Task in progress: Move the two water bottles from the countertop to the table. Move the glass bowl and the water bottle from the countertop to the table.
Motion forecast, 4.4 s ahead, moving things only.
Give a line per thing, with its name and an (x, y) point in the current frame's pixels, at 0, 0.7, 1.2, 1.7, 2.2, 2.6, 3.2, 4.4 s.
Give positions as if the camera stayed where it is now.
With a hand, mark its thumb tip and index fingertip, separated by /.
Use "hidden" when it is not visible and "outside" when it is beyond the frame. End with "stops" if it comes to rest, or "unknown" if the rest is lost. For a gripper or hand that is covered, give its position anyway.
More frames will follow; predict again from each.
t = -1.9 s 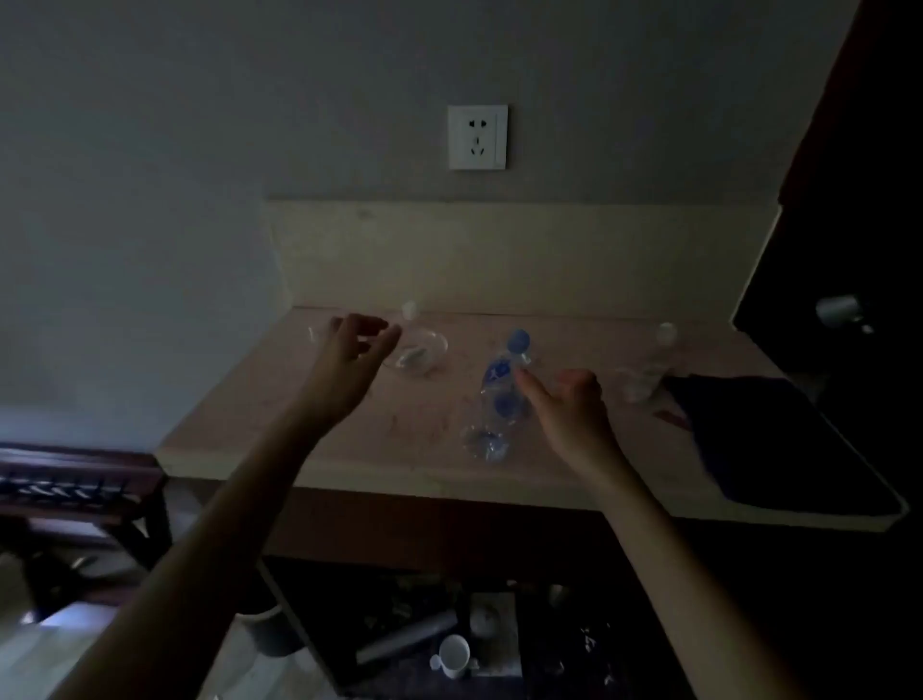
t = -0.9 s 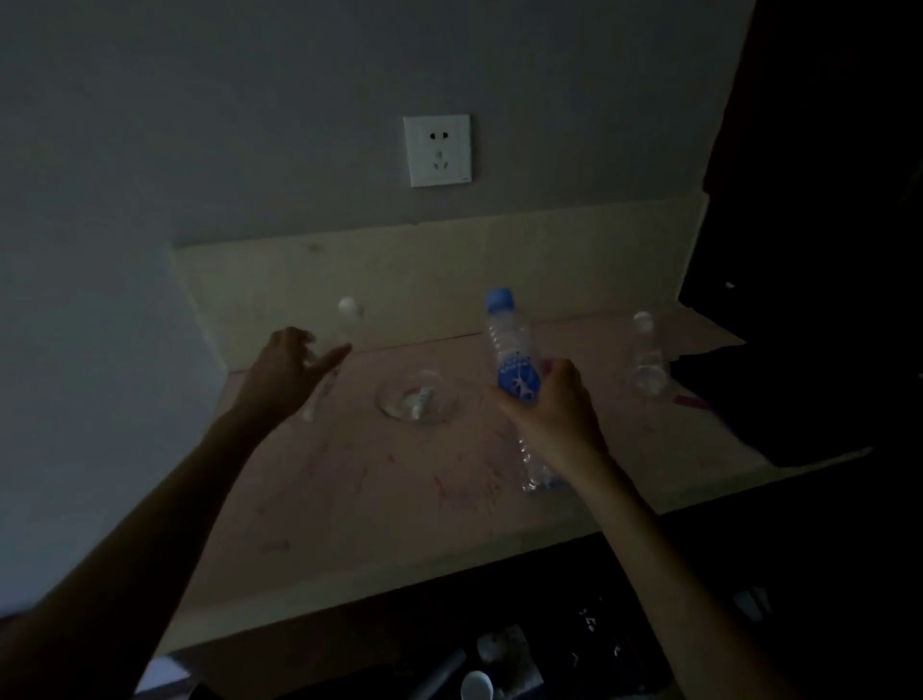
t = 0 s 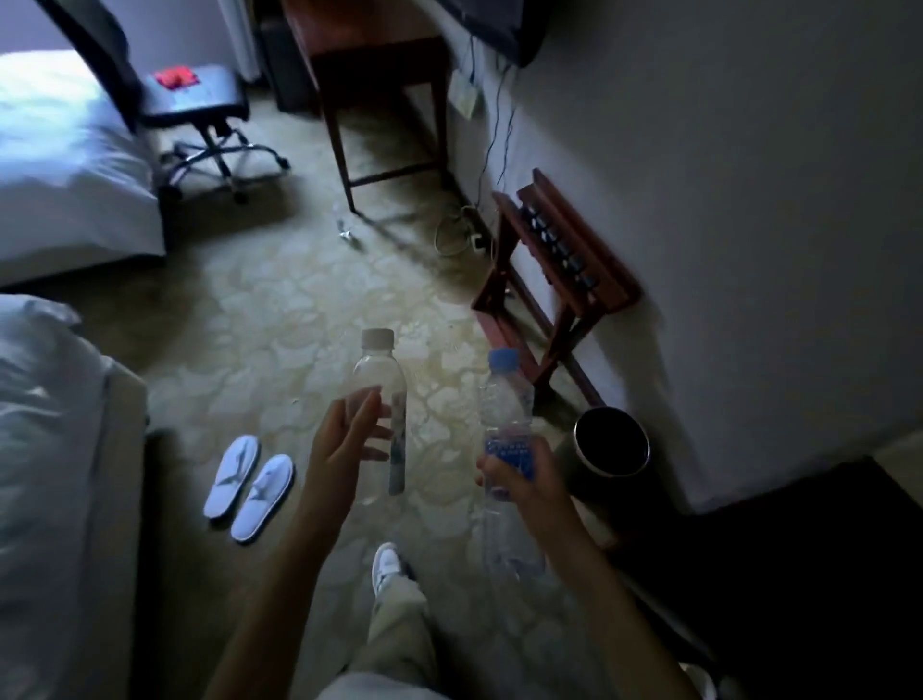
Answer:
clear bottle with white cap and green label: (376, 421) (276, 262) (212, 132) (217, 51) (267, 29) (332, 19) (360, 44) hidden
water bottle with blue cap and blue label: (509, 462) (357, 221) (287, 89) (261, 4) outside outside outside (332, 3)
left hand: (374, 397)/(383, 395) (253, 196)/(264, 208) (194, 54)/(203, 90) outside/(206, 4) outside outside (338, 6)/outside (294, 83)/(291, 83)
right hand: (481, 460)/(495, 437) (340, 220)/(359, 218) (273, 93)/(287, 98) (254, 6)/(271, 19) outside outside (339, 10)/(358, 12) (217, 122)/(219, 125)

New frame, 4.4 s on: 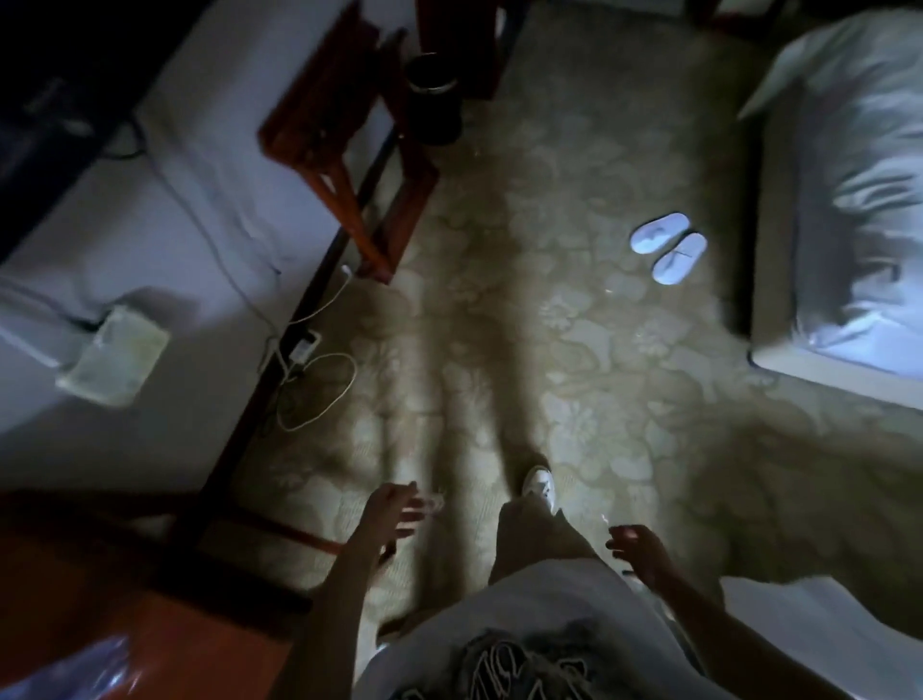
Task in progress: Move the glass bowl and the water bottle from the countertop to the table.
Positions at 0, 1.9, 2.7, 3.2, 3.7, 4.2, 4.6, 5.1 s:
left hand: (419, 488)/(423, 501) outside outside outside outside outside outside outside
right hand: (616, 544)/(611, 549) outside outside outside outside outside outside outside

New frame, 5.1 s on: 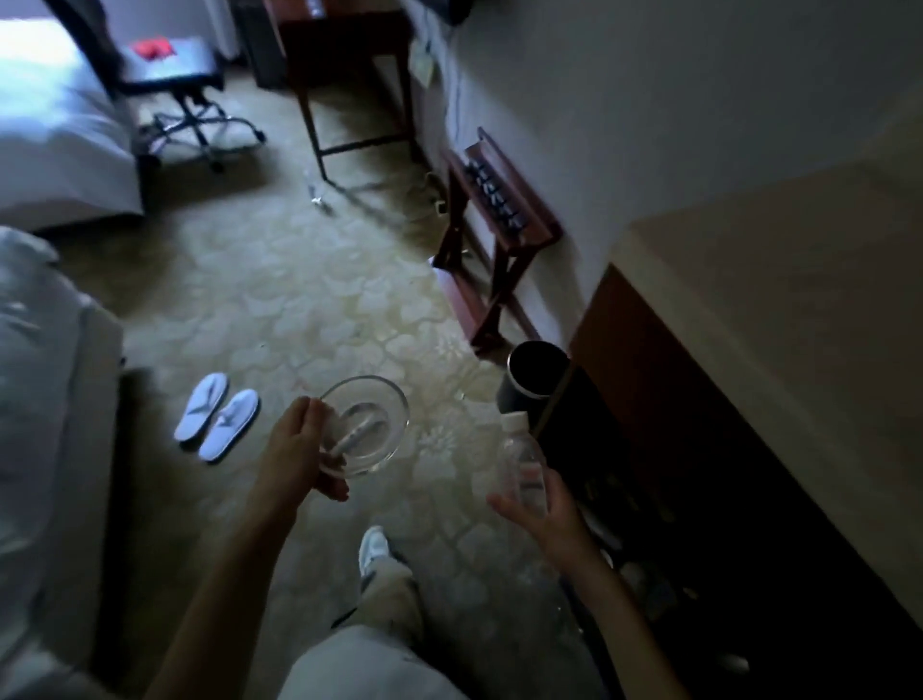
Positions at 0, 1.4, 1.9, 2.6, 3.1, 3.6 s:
clear glass bowl: (361, 424) (156, 114) (159, 14) outside outside (287, 1)
clear bottle with white cap and orange-marked label: (525, 479) (227, 104) (227, 9) outside outside outside
left hand: (328, 410)/(338, 422) (132, 107)/(145, 112) (143, 8)/(150, 13) outside outside outside/(289, 5)
right hand: (490, 508)/(513, 472) (204, 98)/(221, 102) (210, 1)/(224, 5) outside outside outside

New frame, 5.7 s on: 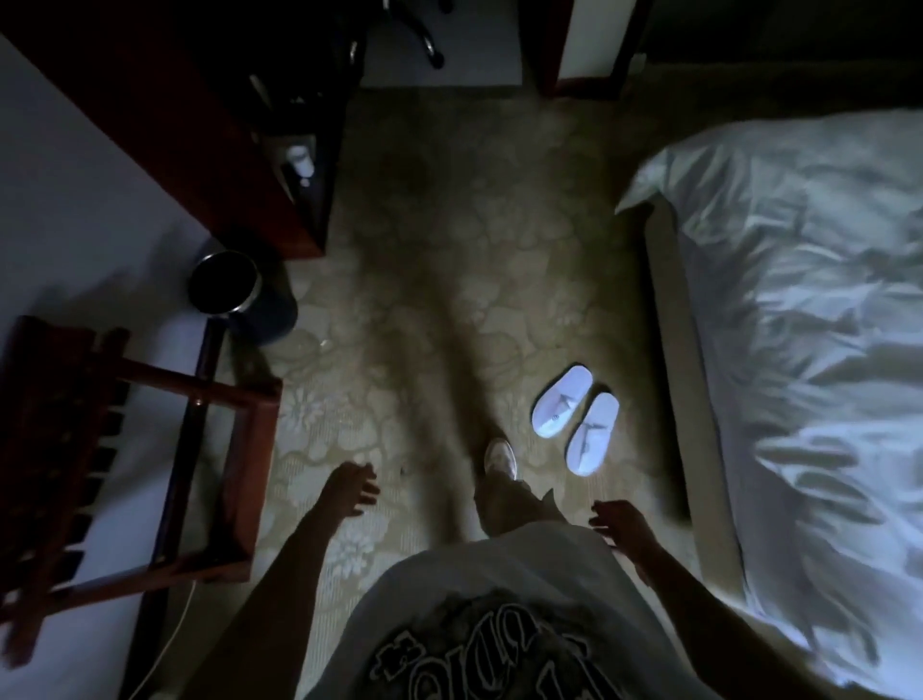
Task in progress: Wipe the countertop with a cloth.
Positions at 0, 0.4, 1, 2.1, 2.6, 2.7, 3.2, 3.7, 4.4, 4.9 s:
right hand: (595, 507)/(592, 516) (514, 248)/(514, 253) (448, 22)/(444, 29) outside outside outside outside outside outside outside

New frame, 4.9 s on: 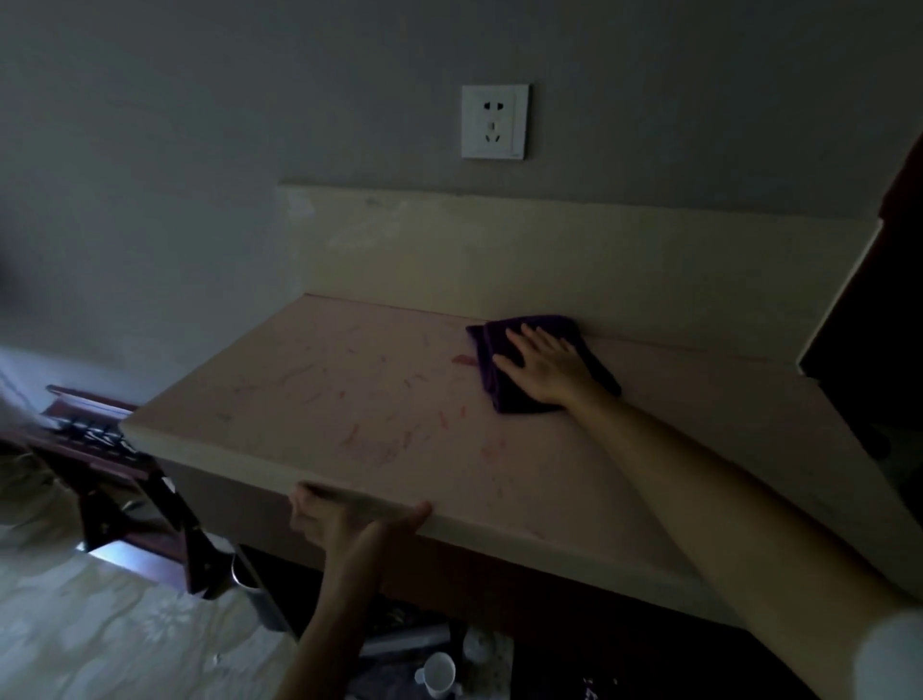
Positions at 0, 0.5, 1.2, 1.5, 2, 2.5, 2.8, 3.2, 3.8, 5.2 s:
folded dark purple cloth: (538, 364) (500, 464) (421, 479) (425, 389) (345, 436) (390, 339) (316, 408) (293, 401) (254, 404) (287, 331)
left hand: (432, 498)/(334, 480) (295, 451)/(236, 462) (309, 452)/(248, 462) (272, 435)/(186, 426) (238, 452)/(131, 421) (230, 441)/(163, 394) (211, 443)/(168, 395) (140, 434)/(187, 379) (118, 402)/(187, 381) (179, 408)/(201, 389)
right hand: (498, 357)/(513, 333) (451, 449)/(461, 399) (362, 479)/(383, 414) (378, 377)/(400, 348) (298, 421)/(335, 380) (345, 327)/(382, 312) (271, 396)/(307, 361) (249, 389)/(285, 357) (205, 397)/(243, 362) (238, 319)/(275, 302)

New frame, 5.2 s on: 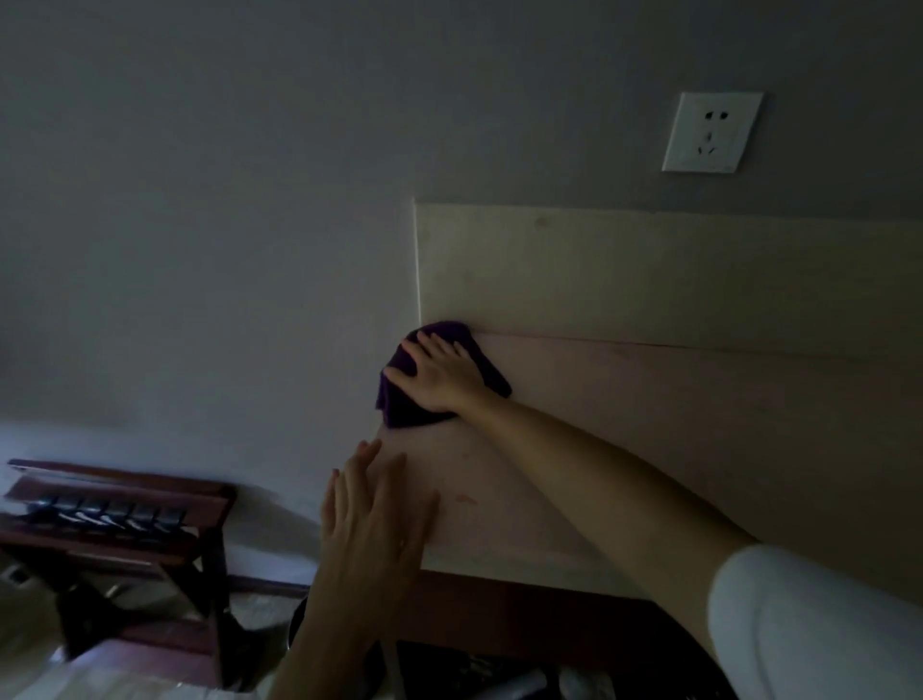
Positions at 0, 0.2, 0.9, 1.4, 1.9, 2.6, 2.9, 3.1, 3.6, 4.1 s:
folded dark purple cloth: (437, 375) (466, 375) outside (908, 443) (422, 390) (684, 433) outside outside (812, 501) (399, 462)
left hand: (438, 498)/(407, 464) (515, 504)/(471, 460) unknown
right hand: (388, 366)/(407, 340) (426, 367)/(440, 340) outside (844, 422)/(854, 393) (369, 389)/(389, 359) (649, 428)/(647, 389) outside outside (749, 481)/(749, 433) (316, 476)/(334, 423)

